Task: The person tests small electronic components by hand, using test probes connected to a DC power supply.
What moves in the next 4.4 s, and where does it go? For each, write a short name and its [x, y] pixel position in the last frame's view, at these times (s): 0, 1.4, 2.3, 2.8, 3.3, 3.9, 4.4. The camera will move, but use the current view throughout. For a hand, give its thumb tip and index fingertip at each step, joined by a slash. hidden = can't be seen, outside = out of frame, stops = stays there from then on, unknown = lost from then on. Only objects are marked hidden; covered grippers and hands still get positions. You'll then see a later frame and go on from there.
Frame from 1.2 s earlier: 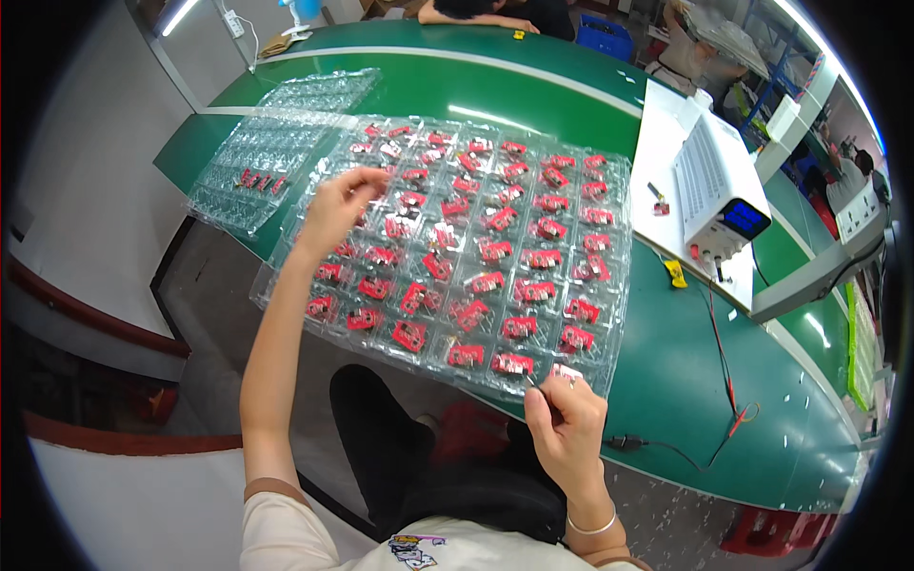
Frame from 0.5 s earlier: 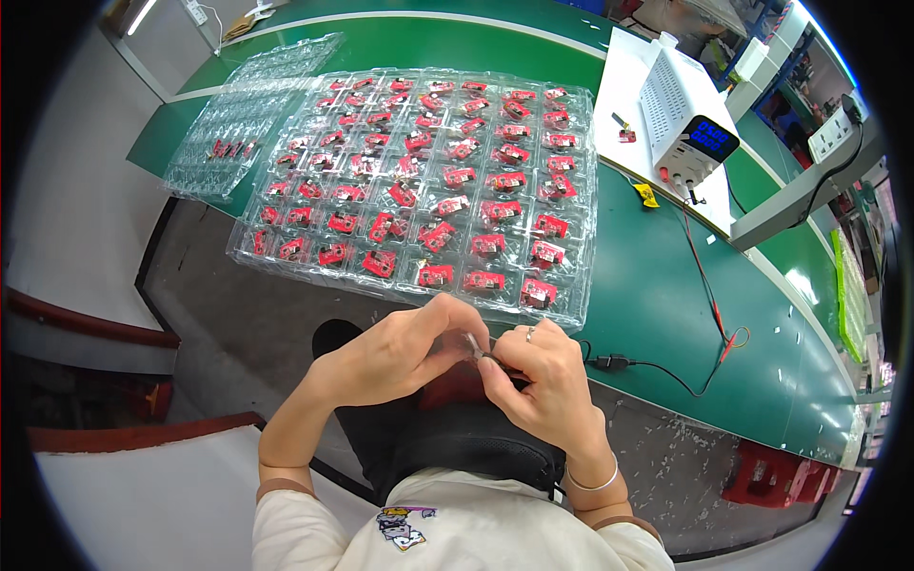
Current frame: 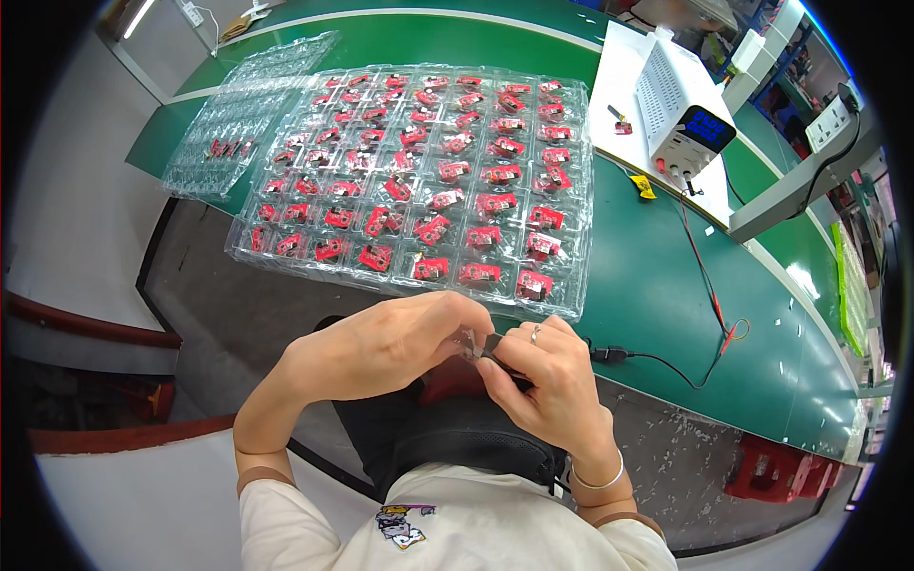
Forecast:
black test cable with metal plug: [488, 355] [510, 340] [494, 320] [476, 317] [517, 303] [513, 288] [494, 305]
small red circuit board: [466, 341] [497, 320] [504, 294] [454, 286] [310, 125] [312, 119] [318, 107]
small red circuit board: [321, 100] [321, 100] [321, 100] [321, 100] [321, 100] [335, 92] [484, 270]
left hand: [459, 347]/[476, 326] [479, 359]/[510, 290] [477, 335]/[494, 291] [460, 321]/[465, 281] [312, 131]/[316, 110] [336, 105]/[337, 90] [471, 294]/[478, 243]
right hand: [481, 365]/[503, 373] [495, 338]/[518, 359] [483, 321]/[507, 345] [475, 330]/[493, 346] [510, 310]/[525, 327] [509, 296]/[522, 310] [493, 314]/[498, 317]

